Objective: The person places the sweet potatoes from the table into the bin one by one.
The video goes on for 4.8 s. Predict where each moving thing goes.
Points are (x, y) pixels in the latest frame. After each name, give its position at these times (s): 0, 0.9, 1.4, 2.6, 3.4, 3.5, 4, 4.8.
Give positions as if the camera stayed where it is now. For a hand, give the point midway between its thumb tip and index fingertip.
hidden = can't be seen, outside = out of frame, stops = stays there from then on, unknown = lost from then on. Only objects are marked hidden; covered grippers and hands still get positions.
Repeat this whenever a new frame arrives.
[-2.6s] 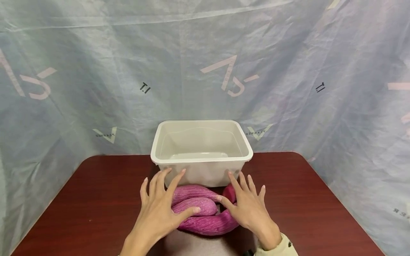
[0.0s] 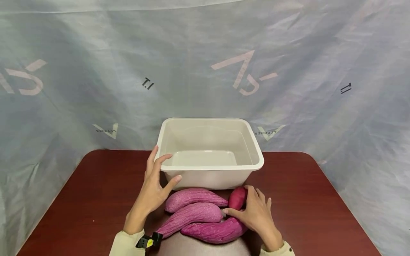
right hand: (234, 200) (233, 196) (231, 196) (231, 195) (230, 194) stops

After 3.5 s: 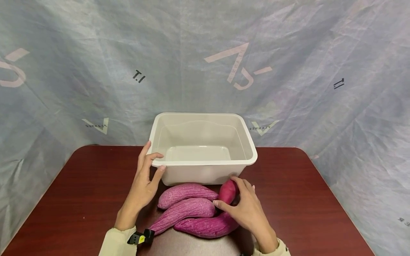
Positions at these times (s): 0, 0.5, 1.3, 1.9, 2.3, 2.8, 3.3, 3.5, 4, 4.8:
small red sweet potato: (227, 192) (228, 192) (230, 190) (233, 189) (231, 186) (229, 177) (221, 164) (218, 161) (213, 153) (212, 145)
right hand: (223, 189) (224, 188) (224, 187) (227, 186) (226, 181) (227, 174) (220, 162) (218, 159) (215, 151) (218, 145)

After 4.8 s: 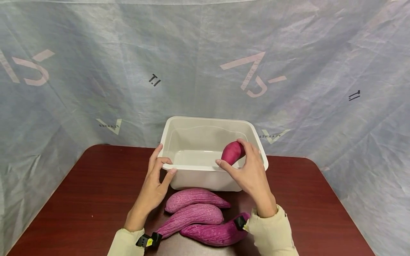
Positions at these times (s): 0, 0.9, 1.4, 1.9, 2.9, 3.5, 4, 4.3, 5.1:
small red sweet potato: (232, 154) (235, 154) (234, 155) (238, 167) stops
right hand: (229, 151) (232, 150) (232, 151) (233, 151) (239, 164) (241, 176) (243, 185) (239, 193) (224, 220)

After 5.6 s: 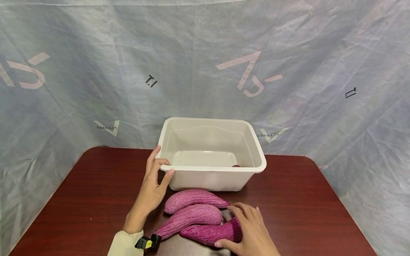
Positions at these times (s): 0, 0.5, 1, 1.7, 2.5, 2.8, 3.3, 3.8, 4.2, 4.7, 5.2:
long dark magenta sweet potato: (217, 235) (217, 235) (217, 235) (217, 235) (217, 236) (217, 236) (217, 236) (217, 235) (217, 231) (215, 227) (216, 221)
right hand: (222, 226) (220, 228) (220, 232) (221, 235) (221, 236) (221, 237) (222, 236) (223, 236) (223, 231) (221, 228) (224, 222)

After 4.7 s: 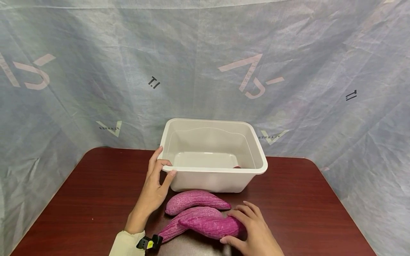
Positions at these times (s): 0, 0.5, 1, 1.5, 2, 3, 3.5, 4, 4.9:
long dark magenta sweet potato: (217, 228) (218, 222) (217, 215) (217, 207) (216, 200) (215, 191) (213, 186) (213, 171) (204, 150)
right hand: (223, 229) (226, 223) (225, 217) (225, 209) (226, 203) (226, 194) (225, 188) (225, 174) (212, 153)

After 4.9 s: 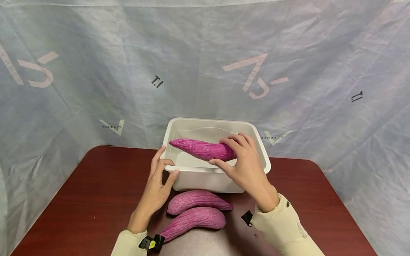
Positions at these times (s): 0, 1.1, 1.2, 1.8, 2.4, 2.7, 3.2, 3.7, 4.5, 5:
long dark magenta sweet potato: (208, 151) (206, 155) (205, 160) (205, 166) stops
right hand: (216, 153) (212, 156) (213, 156) (215, 158) (215, 168) (214, 177) (212, 187) (211, 194) (210, 203) (207, 208)

